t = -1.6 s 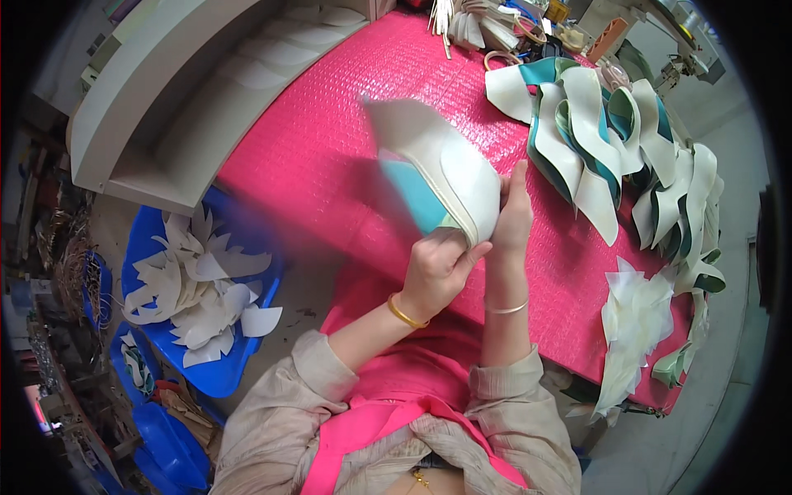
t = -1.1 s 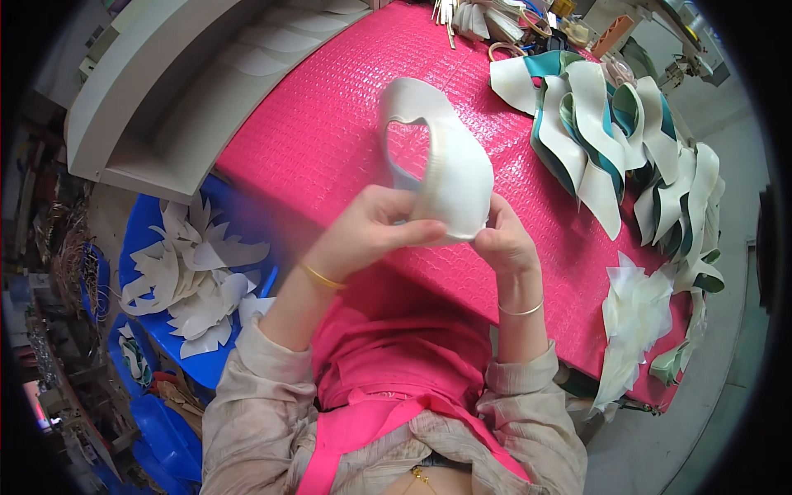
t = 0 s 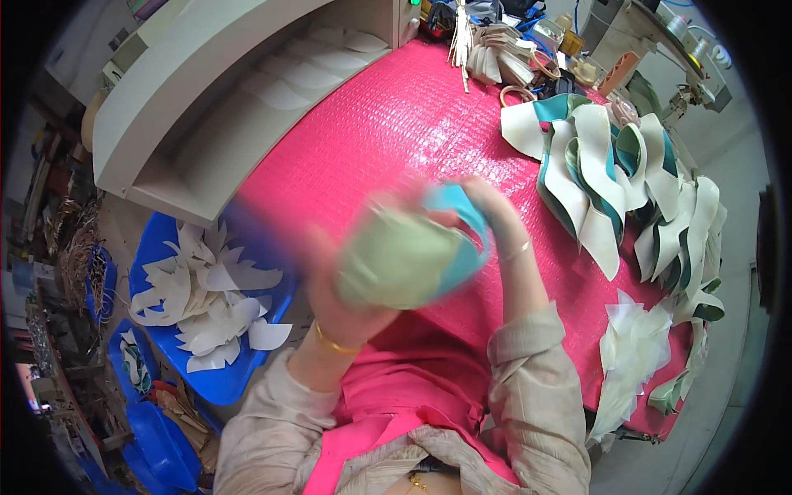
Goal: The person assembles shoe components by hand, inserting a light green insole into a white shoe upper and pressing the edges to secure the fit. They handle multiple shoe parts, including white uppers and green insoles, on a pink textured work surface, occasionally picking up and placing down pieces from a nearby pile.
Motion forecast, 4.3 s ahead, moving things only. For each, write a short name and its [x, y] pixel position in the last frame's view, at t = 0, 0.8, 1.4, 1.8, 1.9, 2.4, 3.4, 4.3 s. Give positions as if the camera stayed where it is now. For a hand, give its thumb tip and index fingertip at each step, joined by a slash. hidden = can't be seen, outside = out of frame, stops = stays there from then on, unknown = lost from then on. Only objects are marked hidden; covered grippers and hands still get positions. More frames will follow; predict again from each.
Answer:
white shoe upper with green and teal lining: [408, 251] [500, 219] [470, 222] [462, 239] [453, 239] [432, 245] [437, 225] [422, 214]
left hand: [326, 223]/[398, 174] [451, 225]/[478, 198] [435, 269]/[471, 252] [422, 259]/[444, 245] [417, 245]/[429, 226] [467, 301]/[468, 267] [429, 270]/[428, 264] [434, 243]/[414, 235]
right hand: [450, 182]/[447, 197] [586, 151]/[553, 152] [514, 158]/[508, 181] [477, 208]/[493, 212] [482, 243]/[497, 238] [440, 263]/[422, 224] [481, 262]/[471, 253] [460, 249]/[469, 228]

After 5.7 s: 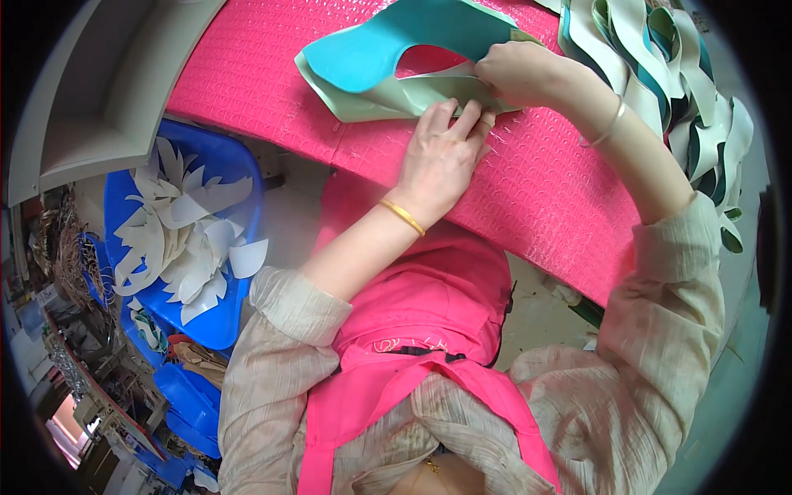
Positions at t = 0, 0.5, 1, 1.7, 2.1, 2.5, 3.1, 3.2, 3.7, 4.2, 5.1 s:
white shoe upper with green and teal lining: [415, 64] [434, 52] [519, 44] [498, 50] [528, 54] [484, 71] [466, 68] [451, 71] [485, 73] [466, 76] [487, 77]
left hand: [483, 146]/[488, 112] [506, 136]/[509, 107] [498, 121]/[493, 119] [506, 131]/[513, 108] [510, 124]/[512, 113] [420, 174]/[418, 161] [424, 172]/[439, 142] [429, 173]/[442, 141] [455, 167]/[469, 138] [438, 183]/[447, 148] [485, 168]/[491, 134]
right hand: [502, 93]/[501, 83] [515, 92]/[502, 80] [552, 98]/[537, 86] [522, 99]/[520, 80] [548, 107]/[543, 83] [503, 138]/[485, 107] [463, 119]/[459, 105] [461, 116]/[452, 101] [492, 126]/[474, 101] [475, 127]/[449, 91] [510, 116]/[501, 106]

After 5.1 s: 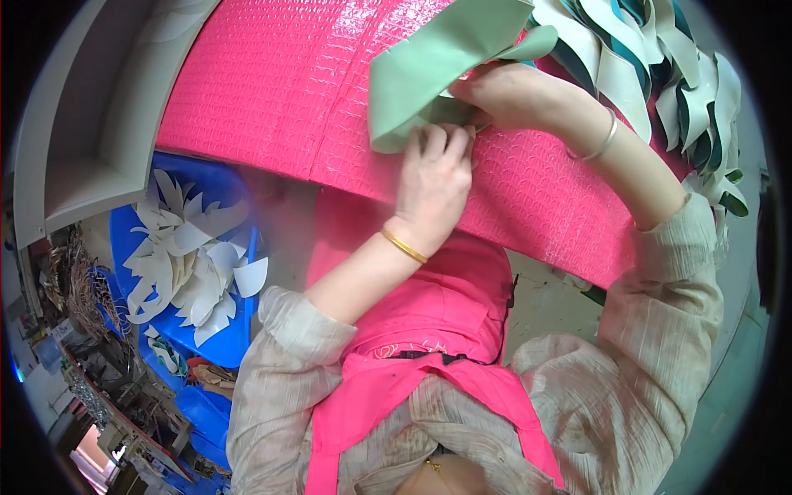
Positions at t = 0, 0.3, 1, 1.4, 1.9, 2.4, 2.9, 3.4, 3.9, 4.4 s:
white shoe upper with green and teal lining: [452, 72] [450, 72] [474, 79] [465, 74] [460, 91] [489, 82] [377, 102] [401, 90] [467, 128] [443, 160]
left hand: [463, 163]/[463, 129] [479, 162]/[477, 125] [513, 164]/[491, 120] [390, 176]/[388, 140] [469, 210]/[480, 173] [538, 210]/[525, 169] [327, 121]/[308, 111] [361, 18]/[346, 38] [387, 149]/[377, 128] [380, 114]/[374, 106]
right hand: [482, 107]/[472, 99] [482, 103]/[468, 90] [487, 105]/[474, 84] [416, 168]/[400, 120] [542, 192]/[547, 187] [544, 181]/[535, 170] [411, 83]/[402, 72] [473, 102]/[466, 89] [537, 108]/[527, 100] [485, 122]/[485, 99]

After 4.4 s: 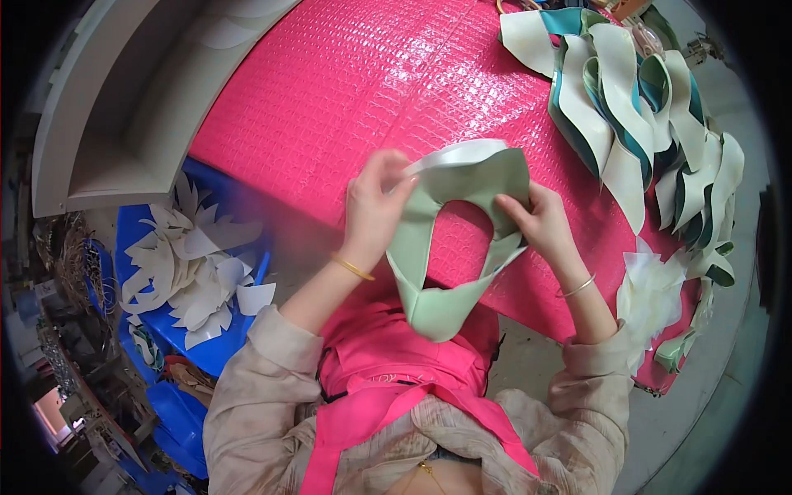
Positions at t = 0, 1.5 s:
left hand: [408, 184]/[405, 176] [433, 242]/[434, 212]
right hand: [496, 201]/[500, 179] [435, 189]/[426, 168]

